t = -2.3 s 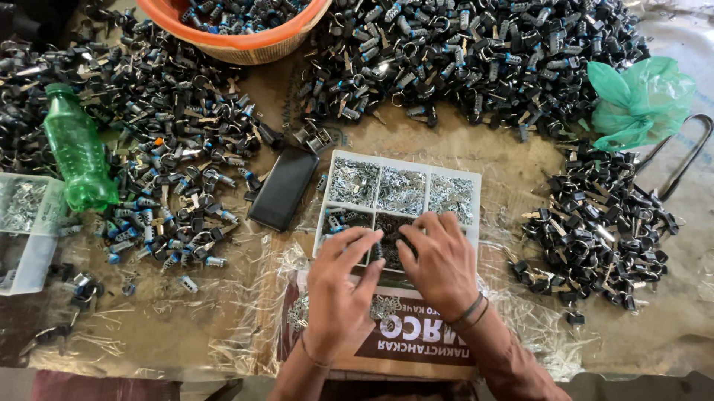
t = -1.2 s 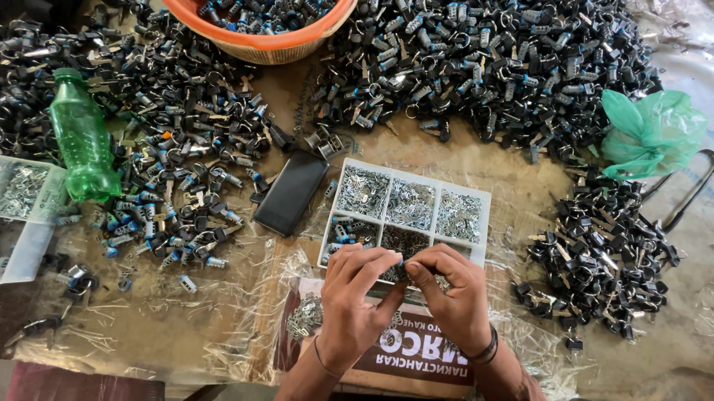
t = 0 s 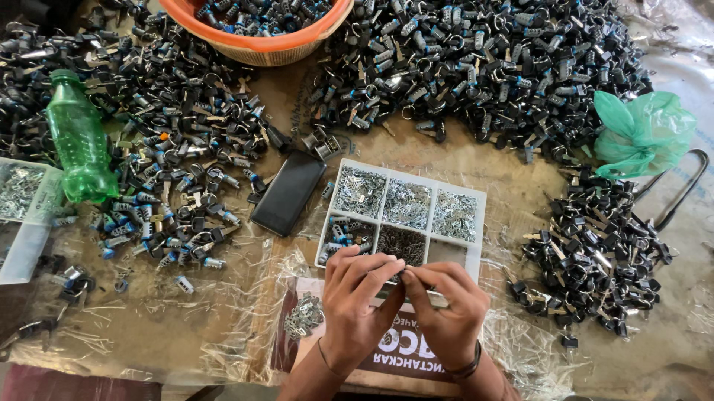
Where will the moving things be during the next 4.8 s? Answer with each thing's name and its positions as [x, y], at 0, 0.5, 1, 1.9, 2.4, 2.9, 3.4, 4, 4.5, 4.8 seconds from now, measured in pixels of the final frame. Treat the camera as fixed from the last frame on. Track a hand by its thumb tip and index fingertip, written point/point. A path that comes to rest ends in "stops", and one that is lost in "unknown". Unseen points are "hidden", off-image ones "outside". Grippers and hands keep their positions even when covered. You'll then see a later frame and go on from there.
right hand: [409, 275]/[413, 270] [414, 274]/[411, 275] [412, 276]/[411, 273] [416, 270]/[419, 264] [417, 252]/[421, 248] [413, 262]/[413, 263] [412, 264]/[412, 266] [411, 265]/[415, 267] [412, 269]/[416, 268] [423, 264]/[421, 266]

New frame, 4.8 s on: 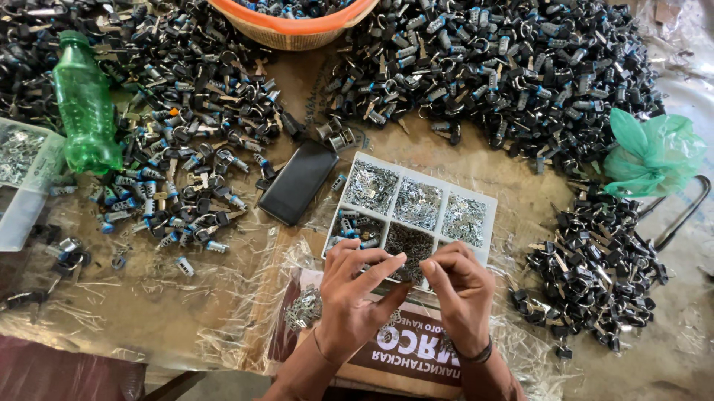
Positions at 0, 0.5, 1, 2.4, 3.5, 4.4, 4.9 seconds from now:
small metal lock cylinder with blue band: [403, 271] [405, 274] [404, 274] [401, 272] [403, 273] [391, 297] [375, 288]
left hand: [408, 285]/[403, 255] [409, 284]/[404, 257] [405, 285]/[405, 258] [403, 287]/[402, 258] [399, 291]/[402, 258] [390, 317]/[389, 284] [380, 303]/[376, 269]
right hand: [426, 265]/[424, 267] [416, 268]/[416, 270] [410, 275]/[413, 271] [411, 273]/[412, 271] [411, 287]/[411, 282] [402, 306]/[402, 293] [494, 309]/[506, 294]

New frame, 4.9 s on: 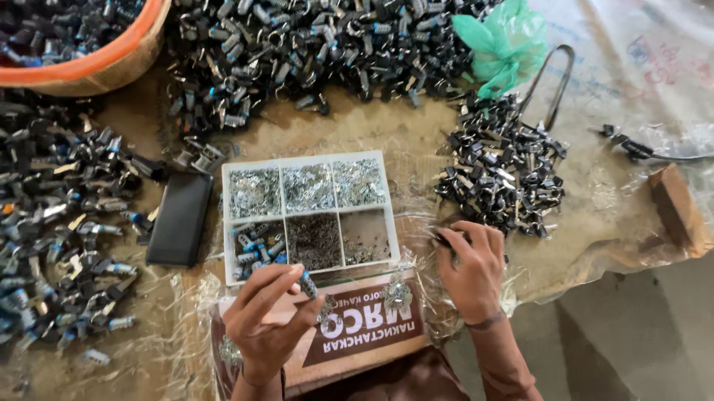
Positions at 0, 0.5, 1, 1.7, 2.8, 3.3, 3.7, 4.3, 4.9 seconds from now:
small metal lock cylinder with blue band: [307, 284] [292, 311] [351, 369] outside [262, 389] [299, 387] [354, 386] [375, 387] [371, 383]
pair of black-headed keys on a ring: [443, 238] [473, 287] [457, 269] stops
left hand: [320, 295]/[297, 267] [305, 323]/[276, 300] [360, 379]/[343, 356] outside [276, 393]/[243, 382] [310, 395]/[285, 376] [358, 395]/[345, 371] [376, 399]/[369, 371] [374, 395]/[364, 369]
right hand: [440, 247]/[443, 228] [478, 275]/[475, 250] [450, 267]/[463, 252] [302, 367]/[290, 326] [300, 379]/[294, 327] [356, 378]/[349, 369] [389, 364]/[390, 348] [386, 378]/[389, 370] [401, 350]/[411, 325]

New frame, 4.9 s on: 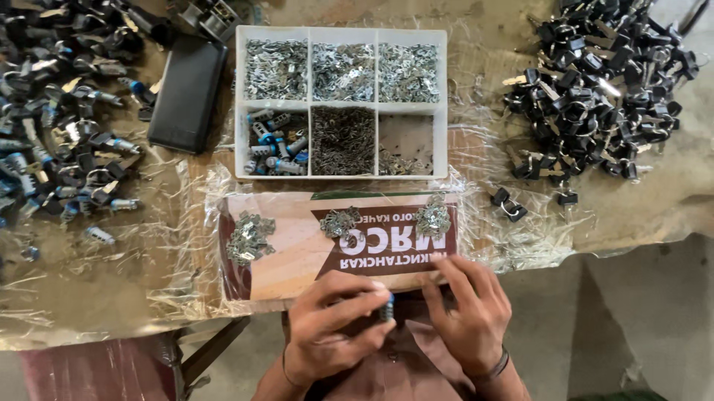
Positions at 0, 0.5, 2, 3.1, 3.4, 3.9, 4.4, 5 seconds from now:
small metal lock cylinder with blue band: [387, 309] [388, 306] [405, 311] [330, 292] [268, 288] [349, 299] [390, 304] [384, 312]
left hand: [388, 320]/[383, 293] [388, 316]/[385, 288] [401, 326]/[401, 296] [337, 304]/[316, 276] [282, 296]/[253, 274] [357, 311]/[340, 284] [394, 318]/[381, 289] [390, 323]/[376, 297]
right hand: [423, 282]/[438, 259] [420, 298]/[428, 281] [415, 317]/[417, 306] [394, 268]/[397, 263] [377, 246]/[377, 232] [404, 273]/[400, 263] [414, 300]/[406, 286] [397, 308]/[393, 292]

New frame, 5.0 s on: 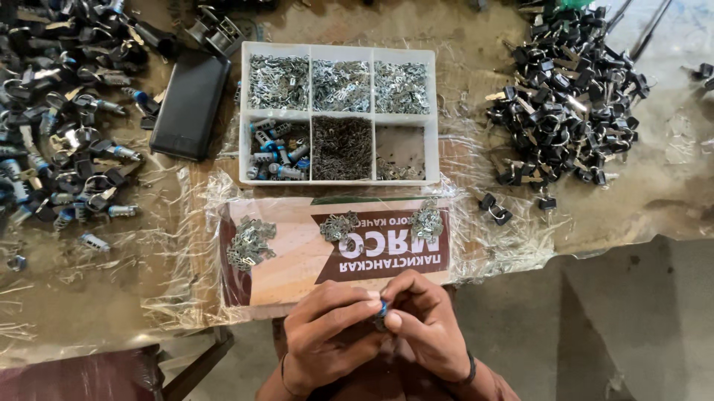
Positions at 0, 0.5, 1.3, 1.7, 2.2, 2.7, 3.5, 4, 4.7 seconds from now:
small metal lock cylinder with blue band: [382, 315] [221, 311] [342, 301] [355, 304] [287, 307] [317, 309] [364, 308] [367, 305] [275, 304]
left hand: [386, 327]/[374, 300] [239, 322]/[200, 301] [347, 316]/[331, 287] [361, 315]/[350, 288] [298, 320]/[274, 295] [323, 324]/[306, 295] [368, 324]/[355, 291] [369, 316]/[360, 288] [289, 314]/[260, 293]
right hand: [392, 314]/[388, 299] [306, 304]/[300, 260] [365, 306]/[367, 295] [367, 306]/[369, 295] [315, 293]/[315, 263] [362, 319]/[362, 313] [392, 312]/[391, 305] [383, 294]/[386, 290] [312, 274]/[303, 240]

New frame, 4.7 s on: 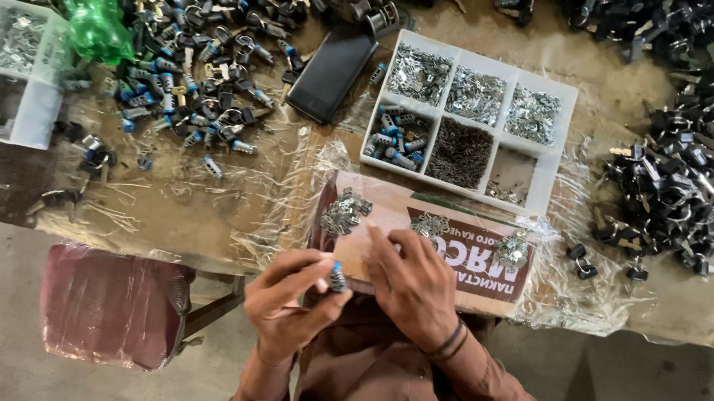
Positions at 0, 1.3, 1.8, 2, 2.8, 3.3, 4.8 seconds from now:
small metal lock cylinder with blue band: [337, 277] [419, 311] [420, 314] [407, 304] [431, 319] [433, 320] [423, 298]
pair of black-headed keys on a ring: [581, 262] [581, 262] [581, 262] [581, 262] [581, 262] [581, 262] [478, 312]
left hand: [345, 291]/[330, 262] [416, 326]/[416, 294] [416, 327]/[420, 297] [405, 319]/[405, 289] [429, 333]/[432, 301] [430, 331]/[434, 299] [419, 303]/[424, 288]
right hand: [370, 262]/[375, 228] [428, 318]/[438, 315] [427, 311]/[434, 293] [419, 296]/[441, 263] [443, 335]/[458, 326] [442, 334]/[448, 325] [459, 316]/[467, 304]

